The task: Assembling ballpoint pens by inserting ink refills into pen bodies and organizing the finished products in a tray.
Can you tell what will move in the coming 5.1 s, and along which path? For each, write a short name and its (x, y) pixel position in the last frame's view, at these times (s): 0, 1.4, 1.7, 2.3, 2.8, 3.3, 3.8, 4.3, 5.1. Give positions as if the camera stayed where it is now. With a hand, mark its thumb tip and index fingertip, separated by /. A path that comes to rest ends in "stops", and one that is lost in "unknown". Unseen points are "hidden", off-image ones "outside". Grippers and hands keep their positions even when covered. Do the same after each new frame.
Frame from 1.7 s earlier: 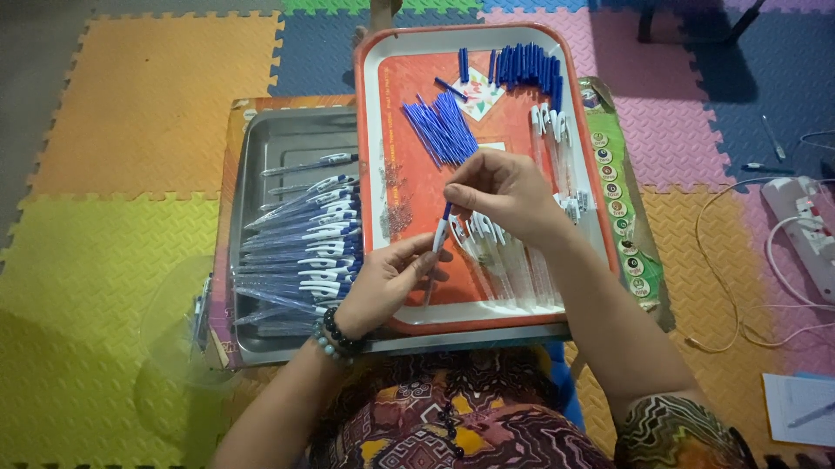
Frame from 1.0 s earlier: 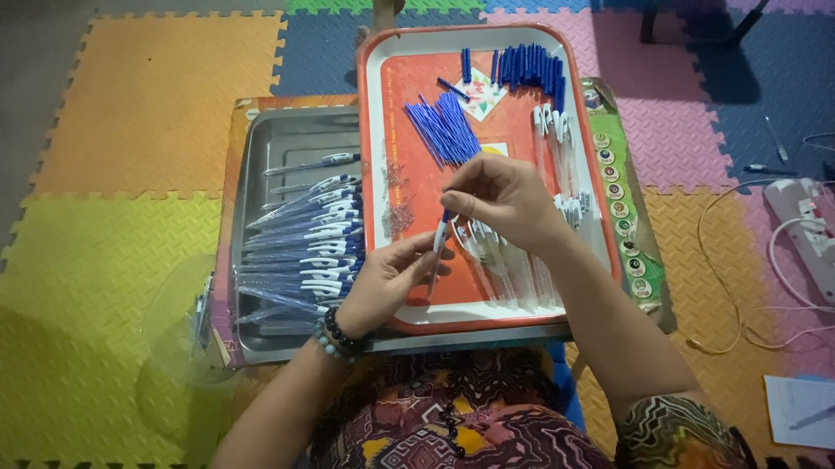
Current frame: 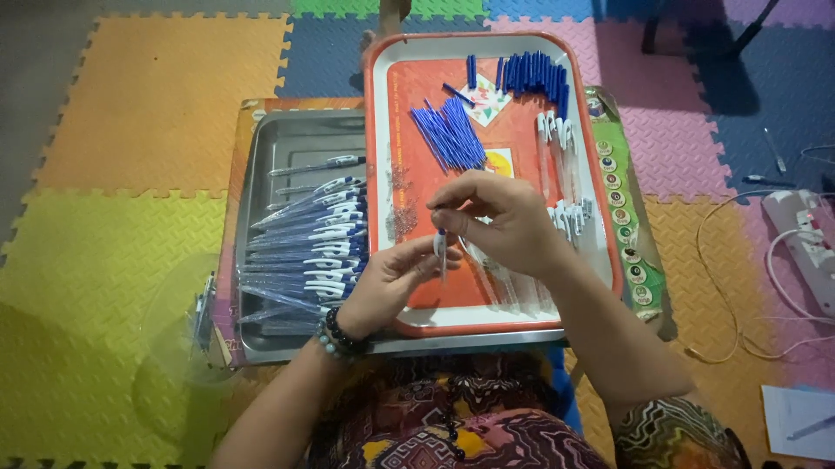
clear pen with white clip: (442, 257) (446, 228) (447, 231) (448, 231) (444, 230) (296, 173) stops
dark blue pen plunger: (441, 232) (464, 187) hidden hidden hidden hidden hidden hidden hidden
clear pen with white clip: hidden hidden hidden hidden hidden (473, 252) (473, 252) (471, 255) (424, 255)
left hand: (434, 259)/(448, 233) (431, 257)/(441, 240) (432, 259)/(441, 241) (432, 257)/(446, 243) (424, 260)/(437, 247) (268, 190)/(294, 174) (353, 191)/(370, 176) (474, 281)/(483, 263) (421, 272)/(418, 238)
right hand: (440, 210)/(432, 202) (473, 170)/(466, 171) (465, 180)/(462, 187) (466, 185)/(460, 187) (466, 181)/(454, 179) (472, 176)/(469, 167) (518, 115)/(514, 111) (503, 142)/(506, 135) (457, 223)/(457, 214)

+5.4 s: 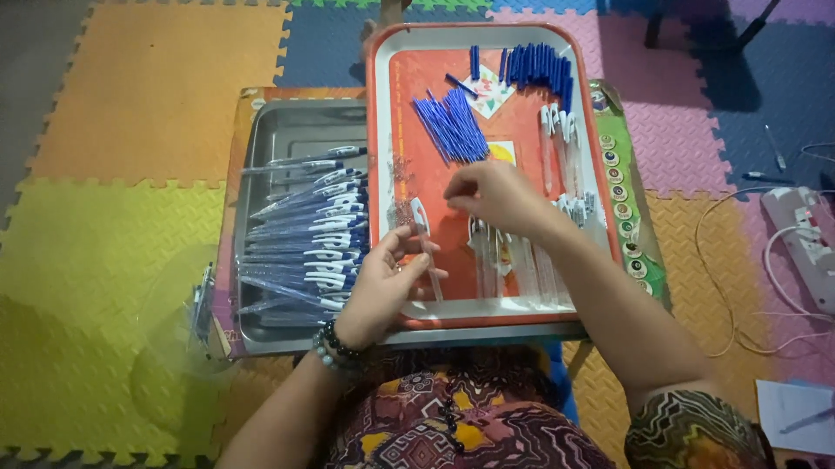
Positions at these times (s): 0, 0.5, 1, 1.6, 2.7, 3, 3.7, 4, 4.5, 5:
clear pen with white clip: (428, 245) (438, 254) (438, 263) (435, 261) (438, 266) (439, 267) (443, 263) stops
small metal spring: (447, 201) (444, 210) (447, 226) hidden hidden hidden hidden hidden hidden hidden
thin blue ink refill: hidden hidden hidden (455, 138) (447, 211) hidden hidden hidden hidden hidden
dark blue pen plunger: (461, 85) (461, 85) (461, 85) (461, 85) (461, 85) (461, 85) (465, 159) (458, 202) (459, 217) (463, 222)
left hand: (424, 258)/(422, 227) (433, 273)/(439, 236) (434, 281)/(441, 244) (437, 276)/(436, 244) (440, 277)/(442, 247) (446, 285)/(447, 253) (446, 277)/(450, 247) stops
right hand: (453, 208)/(449, 198) (447, 205)/(449, 190) (457, 227)/(451, 220) (457, 143)/(459, 137) (466, 192)/(452, 178) (472, 89)/(468, 81) (464, 171)/(459, 125) (460, 202)/(455, 170) (467, 202)/(461, 194) (465, 212)/(467, 206)

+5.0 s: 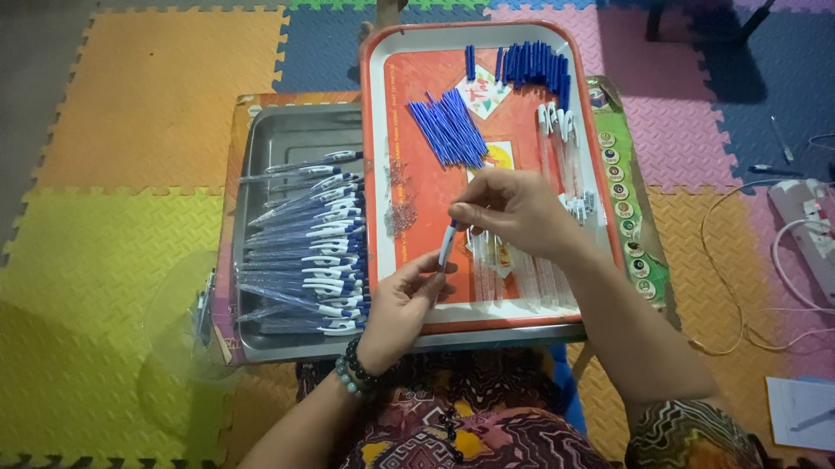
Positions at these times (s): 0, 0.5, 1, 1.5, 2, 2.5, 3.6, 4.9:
clear pen with white clip: (441, 262) (441, 261) (416, 243) (277, 156) hidden hidden hidden hidden
dark blue pen plunger: (455, 221) (447, 211) (439, 200) hidden hidden hidden hidden hidden
clear pen with white clip: hidden hidden hidden hidden (477, 247) (477, 247) (442, 256) (358, 256)
left hand: (441, 277)/(446, 251) (438, 276)/(444, 251) (413, 264)/(422, 237) (268, 172)/(279, 152) (275, 186)/(293, 149) (467, 277)/(467, 244) (456, 273)/(459, 254) (359, 270)/(350, 225)
right hand: (459, 211)/(461, 205) (460, 222)/(463, 225) (474, 203)/(459, 188) (478, 198)/(469, 187) (492, 218)/(495, 200) (501, 217)/(500, 203) (472, 144)/(473, 133) (428, 178)/(428, 175)

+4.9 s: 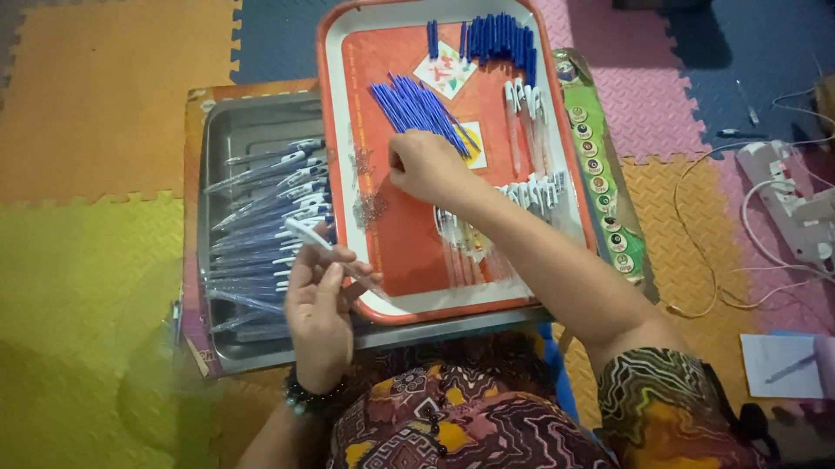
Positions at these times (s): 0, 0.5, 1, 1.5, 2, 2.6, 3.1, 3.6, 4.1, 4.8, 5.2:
clear pen with white clip: (334, 255) (406, 267) (410, 264) (411, 265) (406, 267) stops
small metal spring: (393, 177) (404, 212) (406, 224) (412, 226) hidden hidden hidden hidden hidden hidden hidden
thin blue ink refill: hidden hidden hidden hidden (457, 146) (454, 138) (422, 158) (419, 191) hidden hidden hidden
pile of dark blue pen plungers: (501, 42) (501, 42) (501, 42) (501, 42) (501, 42) (501, 42) (501, 42) (501, 42) (489, 53) (481, 61) (483, 96)
left hand: (336, 270)/(323, 224) (406, 278)/(400, 238) (409, 277)/(405, 239) (410, 281)/(405, 238) (409, 279)/(404, 240) (402, 277)/(399, 249) (408, 280)/(407, 248) (406, 280)/(406, 249) (406, 293)/(405, 251) stops
right hand: (402, 170)/(402, 166) (406, 214)/(407, 198) (410, 228)/(407, 213) (419, 223)/(416, 209) (420, 228)/(414, 219) (463, 143)/(467, 142) (425, 188)/(420, 168) (423, 217)/(420, 206) (474, 50)/(507, 24) (453, 47)/(479, 30) (449, 104)/(462, 82)

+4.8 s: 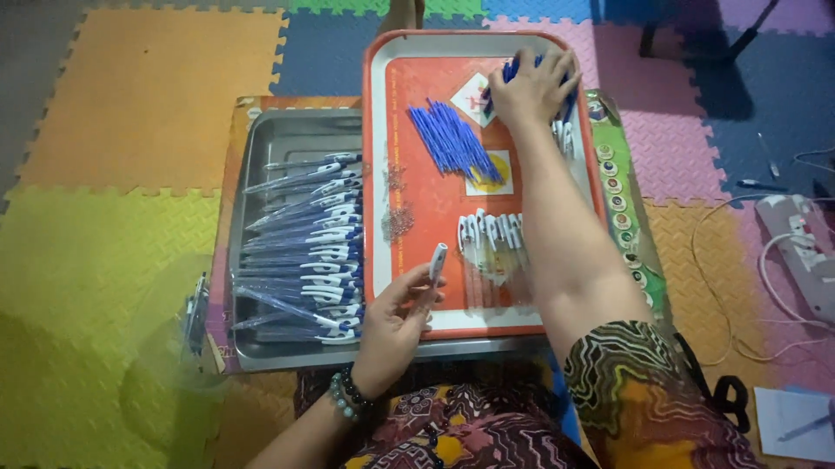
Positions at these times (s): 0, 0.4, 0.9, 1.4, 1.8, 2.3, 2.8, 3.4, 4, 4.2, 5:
pile of dark blue pen plungers: (524, 85) (526, 120) (539, 129) (528, 132) stops
dark blue pen plunger: hidden hidden hidden (517, 128) (465, 222) (467, 226) (471, 227) (464, 241) (461, 247) hidden hidden
right hand: (497, 69)/(523, 54) (489, 123)/(503, 103) (499, 129)/(517, 119) (514, 133)/(521, 129) (470, 218)/(472, 190) (471, 222)/(477, 195) (470, 222)/(483, 198) (471, 226)/(474, 214) (468, 239)/(464, 238) (467, 243)/(472, 243) (466, 238)/(479, 253)

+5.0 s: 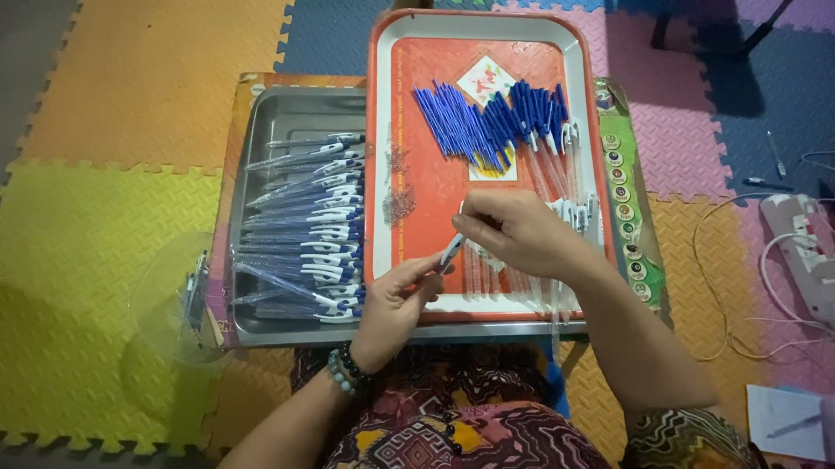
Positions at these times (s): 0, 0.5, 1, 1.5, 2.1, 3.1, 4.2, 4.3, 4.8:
clear pen with white clip: (441, 264) (441, 266) (441, 267) (296, 166) hidden hidden hidden hidden hidden
clear pen barrel with white clip: (556, 313) (556, 313) (556, 313) (551, 299) (547, 291) (442, 247) (433, 246) (433, 246) (435, 223)
pile of assembled blue and white pens: (304, 228) (304, 228) (304, 228) (304, 228) (304, 228) (309, 221) (314, 210) stops
left hand: (439, 277)/(444, 250) (439, 281)/(444, 253) (434, 281)/(445, 257) (267, 185)/(298, 164) (314, 169)/(328, 149) (346, 273)/(344, 265) (360, 203)/(351, 163) (358, 192)/(350, 154) (368, 129)/(354, 99)
right hand: (461, 218)/(473, 233) (458, 220)/(480, 241) (499, 232)/(501, 227) (544, 284)/(548, 260) (537, 278)/(538, 248) (440, 233)/(425, 199) (428, 229)/(413, 196) (429, 230)/(412, 197) (434, 205)/(425, 164)

